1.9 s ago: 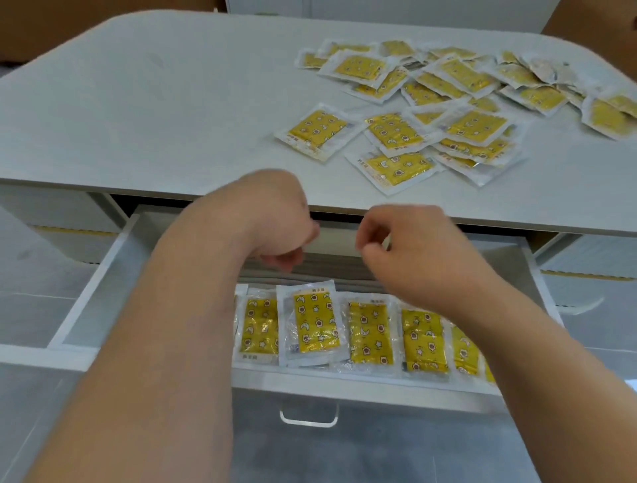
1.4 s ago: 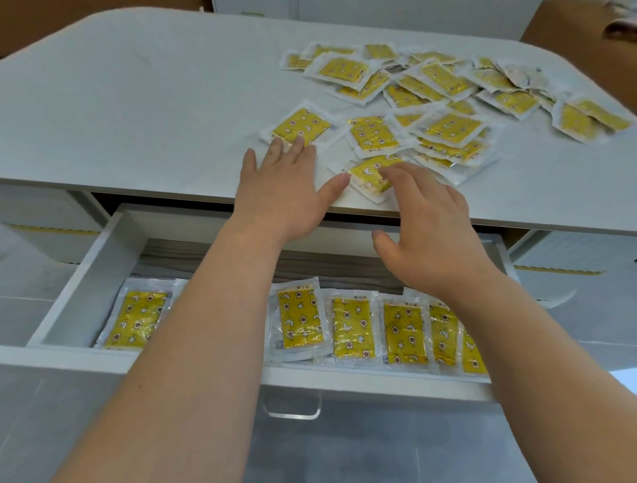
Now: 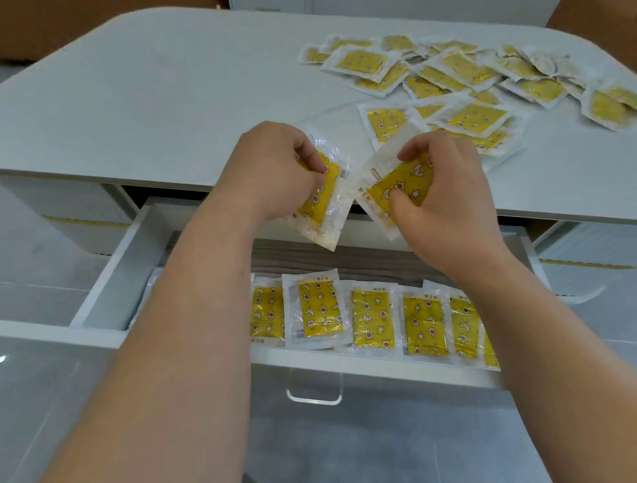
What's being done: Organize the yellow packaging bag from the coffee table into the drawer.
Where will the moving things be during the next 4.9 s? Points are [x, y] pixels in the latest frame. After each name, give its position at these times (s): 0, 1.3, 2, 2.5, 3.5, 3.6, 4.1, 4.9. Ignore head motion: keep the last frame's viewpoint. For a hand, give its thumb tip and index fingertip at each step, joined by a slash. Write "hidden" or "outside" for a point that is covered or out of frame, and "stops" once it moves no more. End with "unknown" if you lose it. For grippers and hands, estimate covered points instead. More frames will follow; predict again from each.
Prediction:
yellow packet with white border: [317, 189] [221, 307] stops
yellow packet with white border: [401, 186] [302, 268] [265, 316] stops
yellow packet with white border: [388, 124] [388, 124] [388, 124] [388, 124] [403, 148] [409, 156] [407, 170] [218, 271]
yellow packet with white border: [476, 118] [476, 118] [476, 118] [476, 118] [493, 142] [498, 152] [493, 181] [303, 275]
left hand: [320, 176]/[324, 169] [229, 293]/[224, 272] [247, 289]/[256, 280] [284, 251]/[290, 254] [416, 158]/[394, 171] [413, 163]/[393, 177] [412, 182]/[406, 153] [218, 264]/[253, 233]
right hand: [398, 195]/[401, 155] [307, 262]/[283, 237] [285, 299]/[258, 277] [359, 188]/[347, 191] [474, 183]/[488, 179] [474, 183]/[488, 182] [494, 181]/[514, 154] [312, 250]/[287, 240]

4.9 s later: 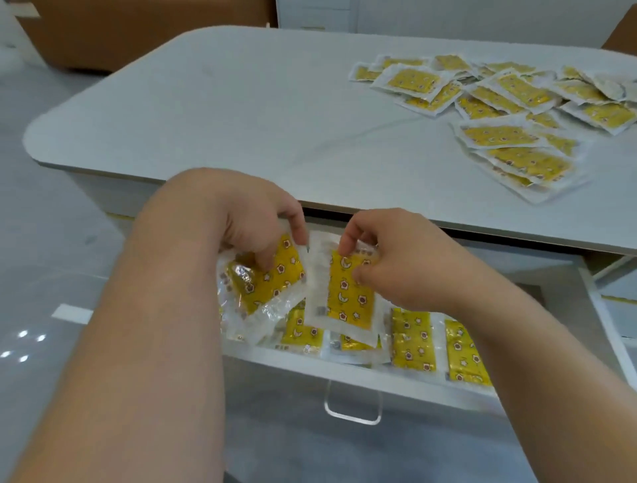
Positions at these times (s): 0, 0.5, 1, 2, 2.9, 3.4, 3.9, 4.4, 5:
yellow packet with white border: [267, 277] [212, 291] [206, 289] [195, 291] stops
yellow packet with white border: [350, 289] [291, 293] [239, 303] [232, 306] stops
yellow packet with white border: [529, 162] [529, 162] [529, 162] [529, 162] [528, 183] [497, 198] [468, 201] [470, 280] [459, 319]
yellow packet with white border: [516, 178] [516, 178] [516, 178] [516, 178] [516, 178] [516, 178] [551, 195] [571, 204] [578, 320]
left hand: [269, 270]/[304, 243] [206, 267]/[232, 257] [200, 251]/[217, 255] [415, 182]/[440, 185] [548, 200]/[517, 201] [510, 206]/[490, 169] [480, 203]/[474, 147] [488, 274]/[495, 252] [467, 303]/[469, 299]
right hand: [362, 264]/[340, 252] [307, 270]/[280, 258] [252, 284]/[240, 272] [533, 224]/[502, 220] [609, 224]/[600, 180] [549, 205]/[529, 195] [557, 197]/[583, 202] [567, 215]/[599, 178] [612, 306]/[604, 289]

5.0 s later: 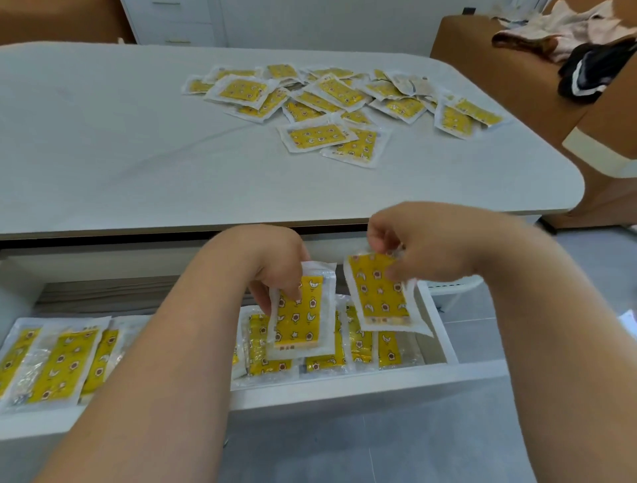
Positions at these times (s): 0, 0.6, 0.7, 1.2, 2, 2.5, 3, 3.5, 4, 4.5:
yellow packet with white border: [299, 311] [319, 322] [322, 325] [342, 332] stops
yellow packet with white border: [379, 287] [381, 332] [381, 332] [388, 331] stops
yellow packet with white border: [317, 135] [317, 135] [317, 135] [317, 135] [317, 135] [313, 149] [306, 180] [304, 213] [268, 294] [238, 320]
yellow packet with white border: [357, 144] [357, 144] [357, 144] [357, 144] [357, 144] [366, 156] [370, 189] [380, 230] [351, 315] [315, 340]
left hand: [300, 294]/[306, 290] [317, 303]/[323, 293] [318, 304]/[325, 294] [328, 312]/[339, 290] [318, 150]/[309, 128] [317, 158]/[304, 154] [296, 194]/[316, 167] [303, 221]/[306, 178] [269, 292]/[262, 272] [229, 297]/[240, 293]
right hand: [395, 269]/[382, 256] [396, 303]/[386, 298] [399, 300]/[388, 293] [391, 288]/[375, 282] [396, 179]/[386, 167] [370, 156]/[376, 166] [358, 190]/[375, 159] [355, 219]/[391, 210] [336, 316]/[326, 290] [297, 339]/[293, 307]

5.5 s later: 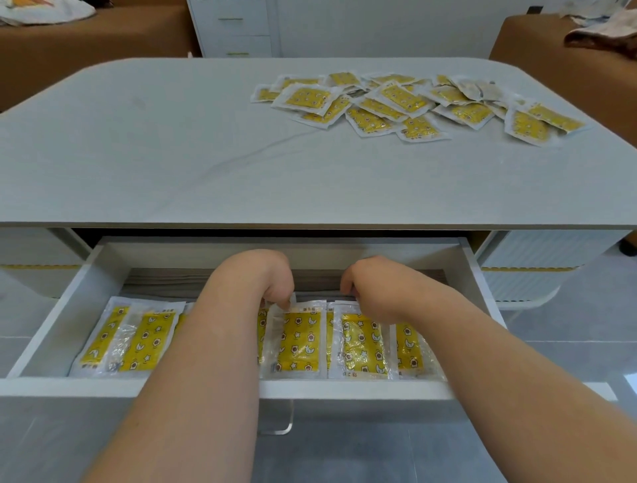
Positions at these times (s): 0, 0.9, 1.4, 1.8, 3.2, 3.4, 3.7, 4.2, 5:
yellow packet with white border: [308, 98] [308, 98] [308, 98] [314, 99] [294, 214] [297, 218] [251, 269] [155, 316] [112, 339]
yellow packet with white border: [403, 98] [403, 98] [403, 98] [398, 100] [418, 185] [397, 176] [334, 183] [204, 294] [142, 326]
left hand: [286, 302]/[275, 298] [343, 155]/[325, 145] [332, 99]/[306, 84] [339, 109]/[308, 105] [315, 219]/[286, 175] [297, 199]/[296, 170] [269, 258]/[263, 233] [162, 295]/[177, 276] [105, 295]/[112, 304]
right hand: [371, 294]/[346, 291] [431, 185]/[419, 160] [383, 98]/[406, 81] [370, 110]/[399, 99] [432, 199]/[428, 202] [406, 183]/[417, 201] [345, 179]/[342, 191] [234, 279]/[204, 278] [153, 318]/[153, 291]

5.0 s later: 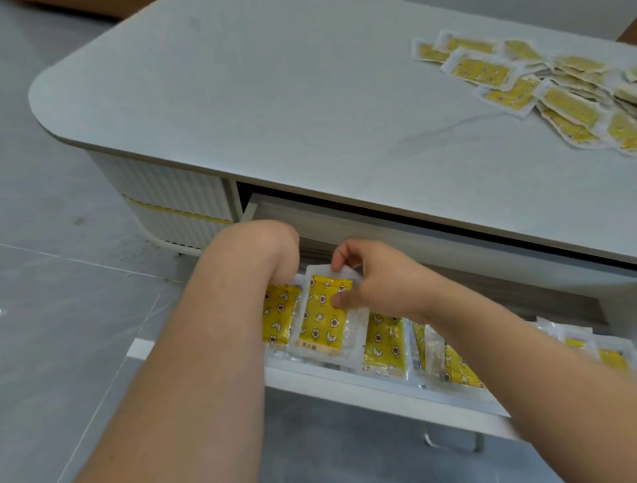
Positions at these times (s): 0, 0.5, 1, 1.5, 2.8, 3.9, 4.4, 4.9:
yellow packet with white border: [326, 312] [315, 321] [336, 317] stops
yellow packet with white border: [481, 71] [481, 71] [481, 71] [488, 66] [531, 195] [404, 299] [379, 317] [369, 331]
yellow packet with white border: [570, 107] [570, 107] [570, 107] [570, 102] outside [494, 333] [439, 342] [440, 341]
left hand: [269, 264]/[272, 273] [309, 240]/[319, 245] [496, 121]/[490, 118] [545, 88]/[508, 59] [555, 205]/[487, 194] [402, 311]/[400, 228] [374, 302]/[375, 271] [351, 316]/[338, 299]
right hand: [331, 302]/[332, 272] [330, 300]/[317, 279] [590, 184]/[564, 180] [571, 104]/[612, 75] outside [508, 316]/[495, 311] [473, 326]/[437, 317] [473, 351]/[426, 339]

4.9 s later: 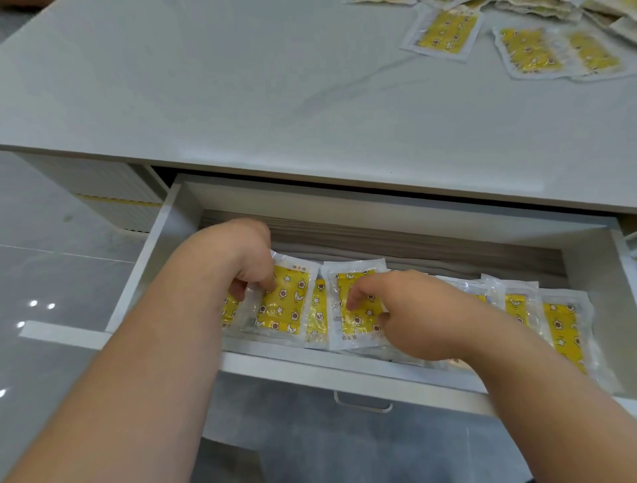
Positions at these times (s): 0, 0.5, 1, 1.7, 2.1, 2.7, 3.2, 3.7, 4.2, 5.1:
yellow packet with white border: [284, 299] [282, 301] [306, 296] [306, 296] [306, 296] [306, 296] [306, 296] [306, 296] hidden hidden
yellow packet with white border: [447, 31] [447, 31] [447, 31] [447, 31] [444, 41] [459, 129] [444, 172] [384, 279] [281, 275] [216, 293]
yellow packet with white border: [591, 51] [591, 51] [591, 51] [591, 51] [589, 52] [622, 131] [581, 163] [534, 193] [411, 281] [251, 288]
left hand: [272, 286]/[263, 270] [283, 286]/[263, 251] [357, 255]/[323, 241] [477, 50]/[427, 42] [456, 55]/[431, 38] [461, 134]/[450, 135] [461, 174]/[461, 141] [390, 272]/[419, 244] [295, 250]/[322, 233] [189, 248]/[210, 246]
right hand: [388, 312]/[342, 304] [391, 305]/[351, 291] [425, 237]/[400, 234] outside [607, 53]/outside [622, 150]/outside [568, 182]/[587, 143] [546, 193]/[562, 144] [411, 269]/[388, 231] [269, 279]/[241, 239]

